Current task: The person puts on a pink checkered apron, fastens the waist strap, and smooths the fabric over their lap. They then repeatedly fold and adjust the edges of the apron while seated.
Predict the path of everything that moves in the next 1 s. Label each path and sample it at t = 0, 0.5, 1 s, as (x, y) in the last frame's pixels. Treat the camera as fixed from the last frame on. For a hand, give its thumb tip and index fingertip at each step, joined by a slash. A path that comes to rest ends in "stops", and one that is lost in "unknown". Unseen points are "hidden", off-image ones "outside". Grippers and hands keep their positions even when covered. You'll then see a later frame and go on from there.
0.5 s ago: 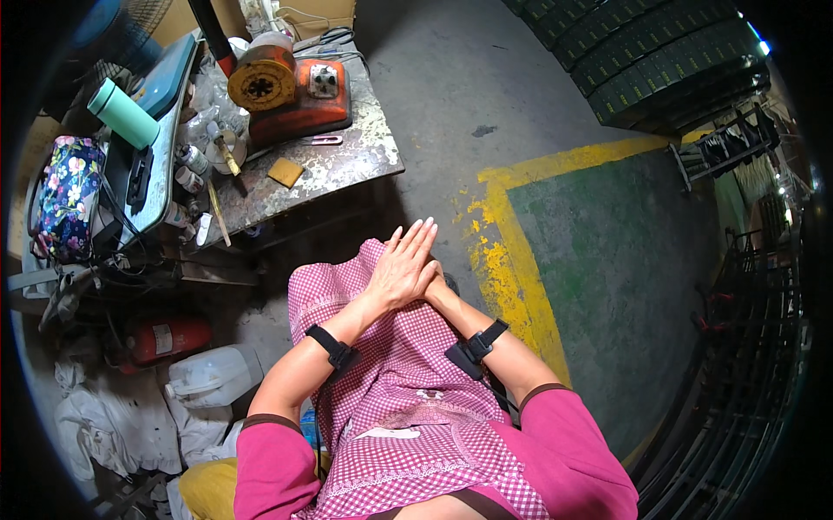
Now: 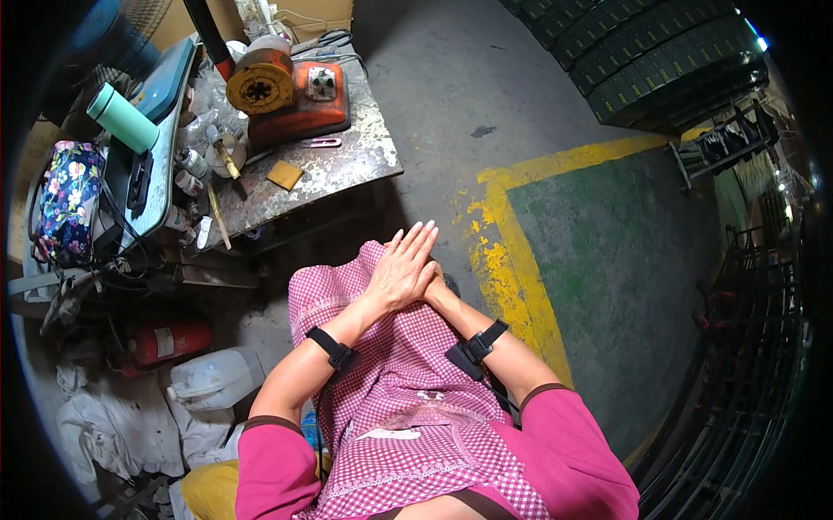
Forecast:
left hand: (435, 265)/(433, 230) (434, 266)/(433, 244) (437, 266)/(439, 245)

